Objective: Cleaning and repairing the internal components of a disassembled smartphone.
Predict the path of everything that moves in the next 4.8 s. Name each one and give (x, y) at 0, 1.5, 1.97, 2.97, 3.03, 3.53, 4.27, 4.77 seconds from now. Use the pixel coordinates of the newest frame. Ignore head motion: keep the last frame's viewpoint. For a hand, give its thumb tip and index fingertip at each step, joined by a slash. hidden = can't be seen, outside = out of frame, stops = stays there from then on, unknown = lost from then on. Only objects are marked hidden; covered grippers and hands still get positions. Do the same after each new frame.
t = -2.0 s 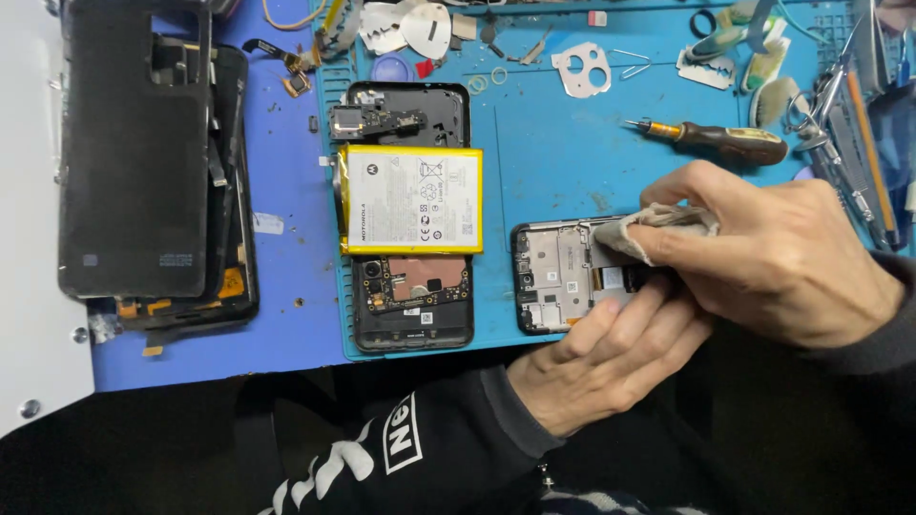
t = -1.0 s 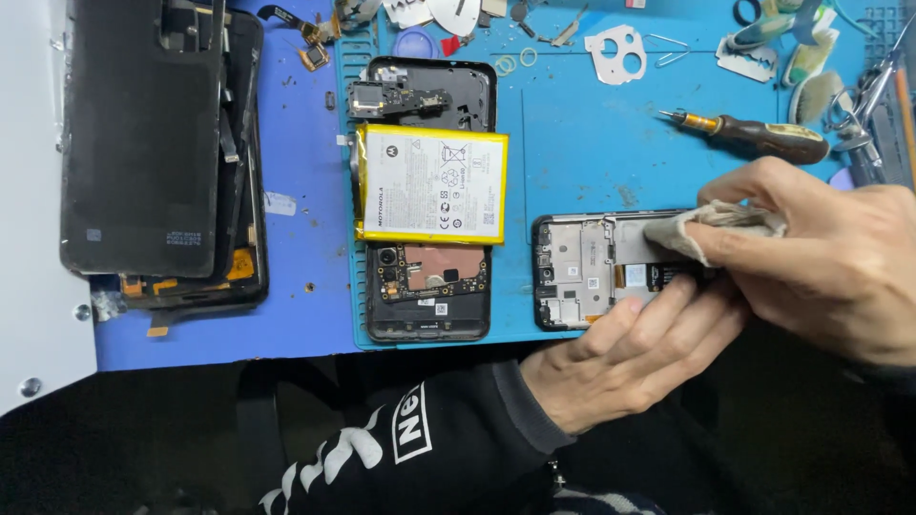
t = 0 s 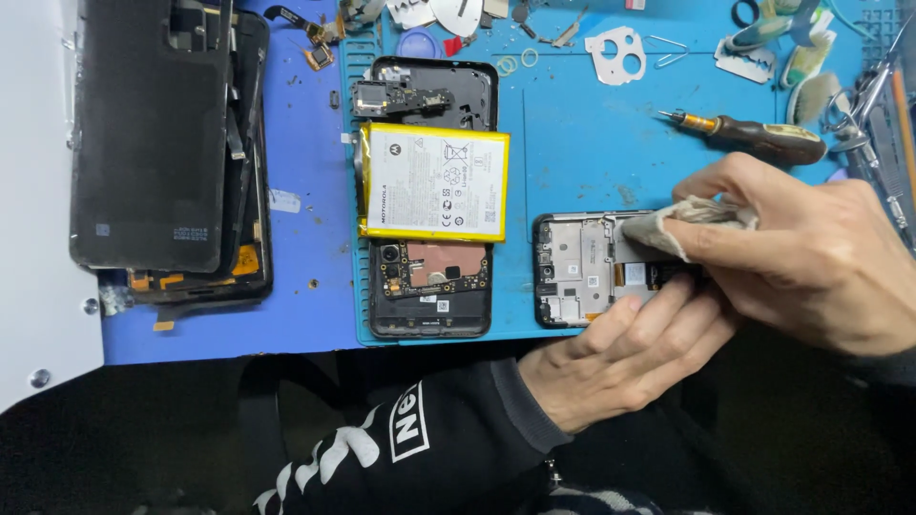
grey-beige cleaning cloth: (680, 226) (697, 224) (676, 224) (683, 231) (699, 230) (782, 224) outside outside
left hand: (678, 348)/(716, 308) (681, 350)/(719, 305) (679, 350)/(719, 308) (679, 351)/(719, 310) (679, 351)/(719, 309) (684, 348)/(727, 306) (706, 356)/(757, 312) (707, 359)/(761, 312)
right hand: (703, 256)/(667, 223) (717, 249)/(681, 218) (705, 253)/(667, 223) (714, 259)/(675, 225) (724, 261)/(684, 225) (782, 256)/(753, 221) outside outside

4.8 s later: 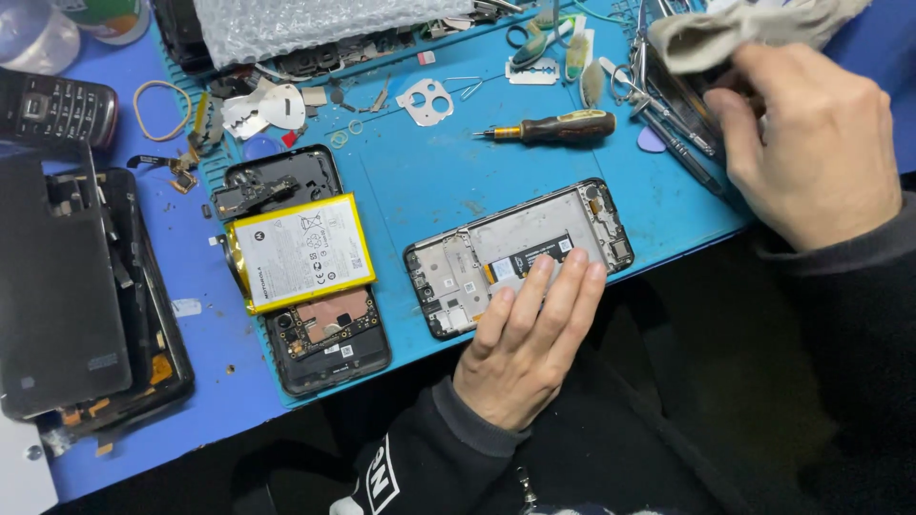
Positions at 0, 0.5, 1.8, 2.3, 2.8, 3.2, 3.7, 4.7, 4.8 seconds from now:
grey-beige cleaning cloth: (744, 31) (768, 22) hidden hidden hidden hidden hidden hidden hidden
black curved tweezers: (687, 109) (687, 109) hidden (611, 167) (611, 159) (607, 189) (604, 190) (588, 188) (585, 188)
left hand: (575, 318)/(594, 265) (574, 318)/(595, 264) (560, 311)/(579, 263) (555, 307)/(564, 258) stops
right hand: (714, 101)/(727, 75) (817, 67)/(820, 38) unknown

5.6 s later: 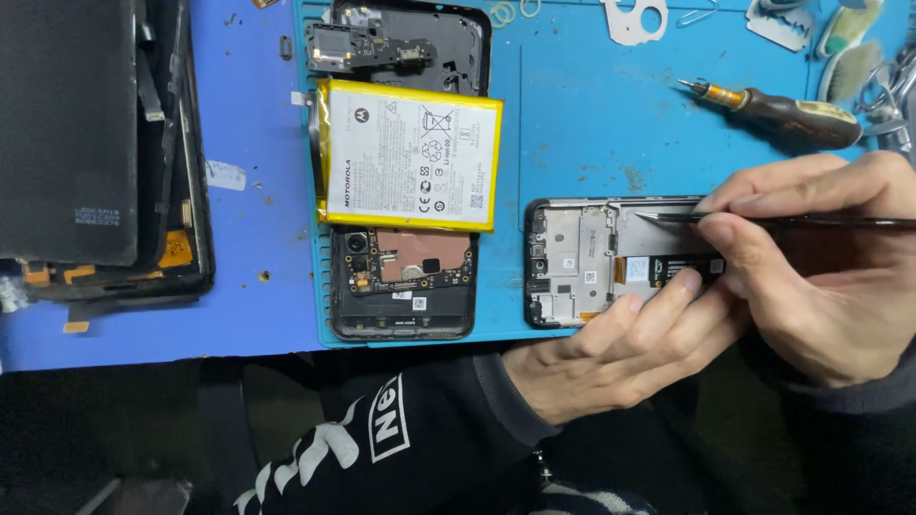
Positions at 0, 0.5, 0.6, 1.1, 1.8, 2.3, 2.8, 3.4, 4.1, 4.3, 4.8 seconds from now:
black curved tweezers: (787, 220) (795, 223) (793, 224) (785, 223) (797, 226) (788, 223) (787, 228) (780, 236) (797, 228) (767, 254) (688, 321)
left hand: (673, 342)/(720, 300) (674, 341)/(723, 299) (674, 341)/(724, 299) (674, 340)/(720, 301) (670, 346)/(723, 303) (671, 342)/(721, 303) (680, 344)/(718, 303) (679, 340)/(715, 304) (674, 345)/(720, 302) (671, 350)/(727, 303) (690, 370)/(746, 327)
right hand: (733, 224)/(775, 202) (736, 228)/(778, 212) (733, 226)/(779, 211) (731, 220)/(774, 209) (736, 224)/(778, 214) (733, 221)/(764, 220) (724, 224)/(763, 210) (715, 227)/(760, 213) (731, 230)/(768, 218) (848, 271)/(872, 207) (719, 273)/(661, 206)

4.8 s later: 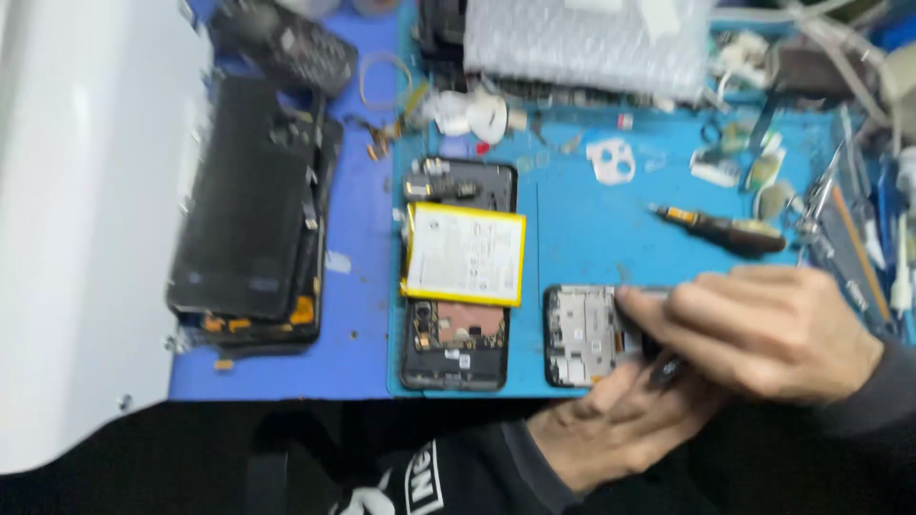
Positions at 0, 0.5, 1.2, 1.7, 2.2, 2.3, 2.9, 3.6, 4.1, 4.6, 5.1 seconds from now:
black curved tweezers: (666, 370) (655, 371) (754, 340) (766, 342) (727, 364) (718, 361) (722, 362) (747, 359) (849, 317) (803, 323) (803, 323)
left hand: (679, 419)/(716, 380) (688, 430)/(722, 384) (674, 409)/(705, 371) (669, 407)/(704, 368) (675, 409)/(703, 375) (676, 406)/(704, 372) (676, 409)/(701, 374) (671, 408)/(702, 372) (690, 411)/(727, 374) (701, 414)/(735, 376) (691, 408)/(728, 375)
right hand: (687, 335)/(635, 284) (680, 345)/(642, 303) (727, 315)/(712, 296) (732, 326)/(690, 283) (705, 351)/(640, 305) (707, 356)/(637, 304) (729, 356)/(641, 305) (723, 349)/(659, 304) (825, 320)/(829, 283) (851, 287)/(867, 276) (875, 282)/(856, 271)

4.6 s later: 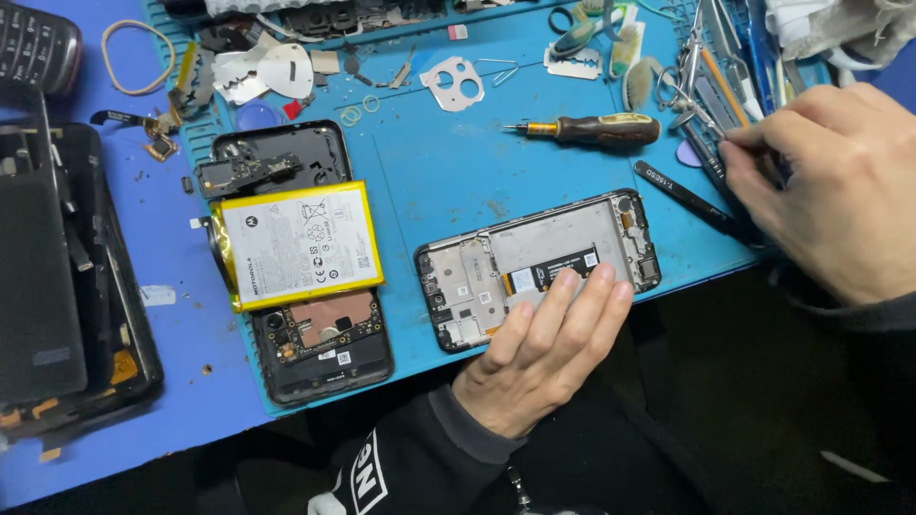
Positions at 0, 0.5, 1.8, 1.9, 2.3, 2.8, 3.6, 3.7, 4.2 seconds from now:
silver-handled scalpel: hidden (803, 99) (619, 199) (620, 202) (625, 208) (624, 214) stops
left hand: (604, 330)/(624, 284) (595, 326)/(618, 285) (575, 326)/(592, 277) stops
right hand: (732, 151)/(744, 135) (771, 135)/(754, 128) (580, 198)/(599, 195) (582, 201)/(604, 198) (589, 211)/(609, 203) (582, 211)/(613, 198) (580, 214)/(609, 197) stops

